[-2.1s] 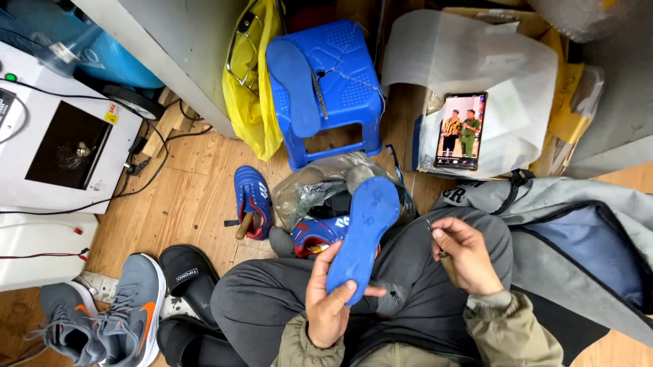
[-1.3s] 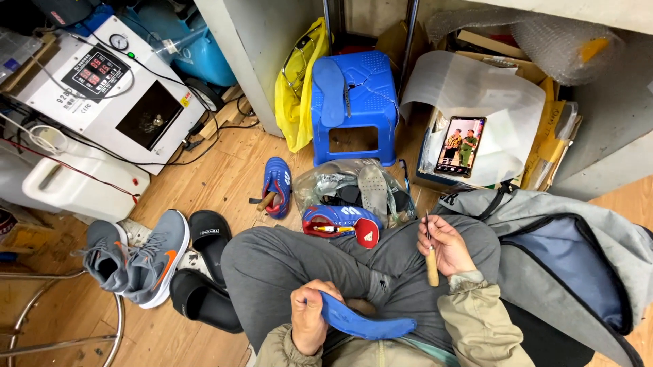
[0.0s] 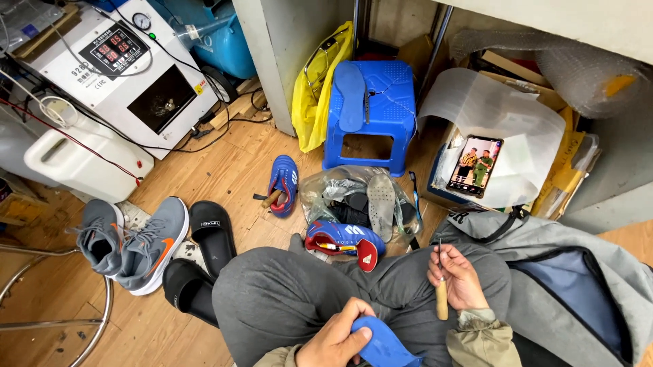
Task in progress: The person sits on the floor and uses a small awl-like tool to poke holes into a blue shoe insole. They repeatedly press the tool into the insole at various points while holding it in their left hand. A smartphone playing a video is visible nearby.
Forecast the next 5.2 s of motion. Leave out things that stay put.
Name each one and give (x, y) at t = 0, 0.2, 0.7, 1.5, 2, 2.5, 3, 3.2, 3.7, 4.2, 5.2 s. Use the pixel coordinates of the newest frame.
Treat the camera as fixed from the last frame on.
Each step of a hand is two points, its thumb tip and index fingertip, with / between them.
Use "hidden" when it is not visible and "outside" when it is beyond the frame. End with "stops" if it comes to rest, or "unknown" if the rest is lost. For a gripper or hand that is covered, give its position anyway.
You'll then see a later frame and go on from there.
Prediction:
blue shoe insole: (385, 347) (391, 343) (396, 288) (340, 210) (320, 135) (320, 163) (322, 171) (319, 172) (318, 175) (323, 179) (325, 180)
wooden-handled awl: (441, 285) (435, 281) (432, 262) (401, 269) (387, 272) (385, 234) (336, 161) (332, 162) (325, 164) (333, 162) (333, 167)
left hand: (367, 333)/(370, 321) (369, 348)/(383, 322) (383, 270)/(385, 271) (347, 191)/(349, 190) (321, 107)/(328, 117) (283, 141)/(330, 135) (295, 166)/(335, 151) (295, 170)/(335, 156) (297, 175)/(336, 159) (304, 178)/(344, 163) (307, 176)/(347, 164)
right hand: (444, 256)/(436, 250) (437, 252)/(430, 246) (434, 234)/(424, 229) (394, 233)/(391, 236) (391, 251)/(386, 250) (391, 210)/(388, 210) (337, 167)/(337, 158) (335, 171)/(334, 161) (330, 173)/(329, 164) (335, 171)/(336, 163) (336, 176)/(337, 166)

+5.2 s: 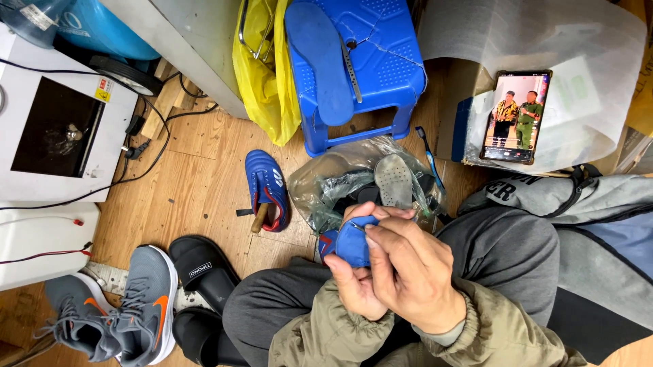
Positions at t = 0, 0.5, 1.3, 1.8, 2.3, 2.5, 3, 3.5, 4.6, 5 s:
blue shoe insole: (354, 243) (358, 245) (365, 240) (379, 237) (387, 259) (389, 263) (404, 268) (408, 266) (408, 261) (402, 268)
wooden-handled awl: (364, 229) (368, 231) (376, 227) (405, 210) (452, 227) (454, 225) (485, 234) (489, 229) (454, 239) (472, 241)
left hand: (327, 245)/(377, 206) (330, 244)/(379, 208) (332, 235)/(382, 202) (334, 222)/(380, 190) (340, 228)/(396, 202) (339, 224)/(401, 204) (359, 221)/(415, 202) (364, 222)/(417, 203) (371, 228)/(409, 197) (356, 222)/(409, 202)
right hand: (372, 242)/(371, 230) (374, 243)/(375, 231) (382, 235)/(385, 228) (411, 214)/(412, 207) (426, 233)/(408, 212) (433, 229)/(416, 214) (458, 237)/(439, 228) (461, 221)/(448, 218) (425, 206)/(418, 216) (448, 209)/(436, 187)

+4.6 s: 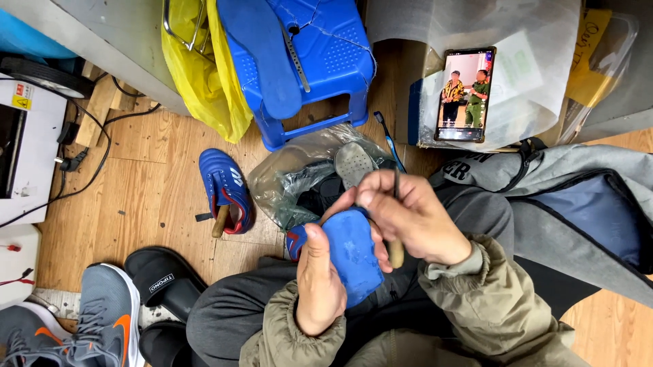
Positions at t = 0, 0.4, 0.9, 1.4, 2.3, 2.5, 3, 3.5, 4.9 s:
blue shoe insole: (353, 257) (350, 264) (354, 269) (367, 272) (387, 256) (386, 254) stops
wooden-handled awl: (396, 229) (417, 229) (401, 231) (396, 253) (401, 256) (395, 250) (387, 256) (384, 257) (387, 251)
left hand: (310, 227)/(352, 190) (298, 222)/(355, 194) (333, 248)/(351, 209) (366, 277)/(354, 229) (381, 262)/(382, 232) stops
right hand: (365, 199)/(359, 210) (391, 199)/(379, 177) (391, 247)/(394, 227) (401, 259)/(391, 242) (408, 264)/(406, 257) (405, 264)/(402, 252) (401, 266)/(396, 255) (398, 266)/(393, 257) (394, 257)/(395, 253)

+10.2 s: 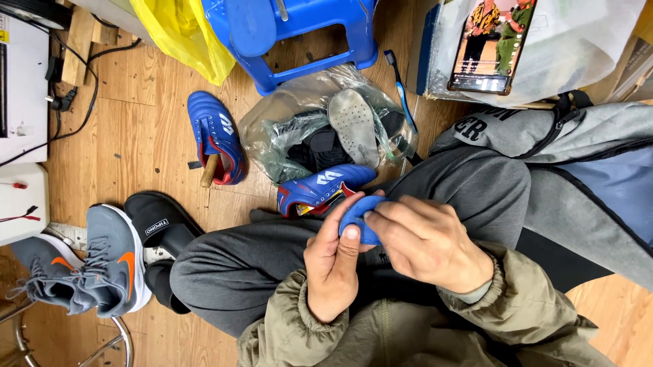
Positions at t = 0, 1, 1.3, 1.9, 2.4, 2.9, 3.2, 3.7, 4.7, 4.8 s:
blue shoe insole: (359, 218) (357, 218) (357, 217) (358, 216) (358, 212) (359, 214) (358, 213) (361, 209) stops

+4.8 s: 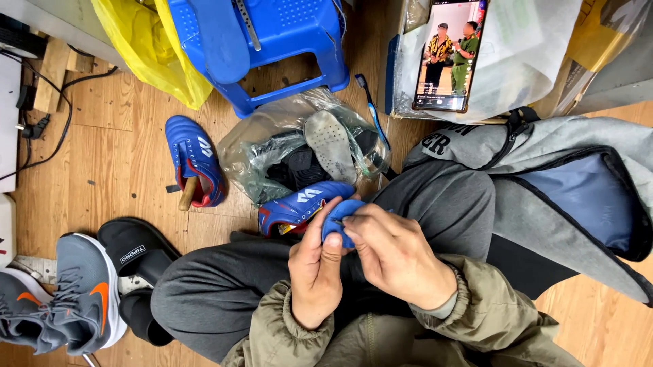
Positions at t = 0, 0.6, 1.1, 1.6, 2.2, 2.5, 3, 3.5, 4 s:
blue shoe insole: (340, 221) (340, 223) (335, 221) (337, 226) (332, 226) (335, 229) (329, 227) (330, 232) (340, 259)
wooden-handled awl: (342, 223) (343, 218) (331, 227) (357, 225) (401, 318) (373, 263) (348, 251) (359, 250) (374, 238)
left hand: (341, 235)/(338, 200) (341, 235)/(336, 201) (336, 236)/(333, 201) (327, 234)/(328, 202) (314, 235)/(306, 201) (322, 245)/(306, 203) (318, 251)/(300, 209) (317, 254)/(301, 207) (322, 264)/(320, 216)
right hand: (350, 232)/(346, 224) (352, 224)/(348, 218) (347, 234)/(338, 230) (359, 234)/(360, 226) (407, 319)/(384, 302) (371, 276)/(382, 252) (348, 261)/(355, 245) (363, 257)/(365, 242) (379, 243)/(382, 235)

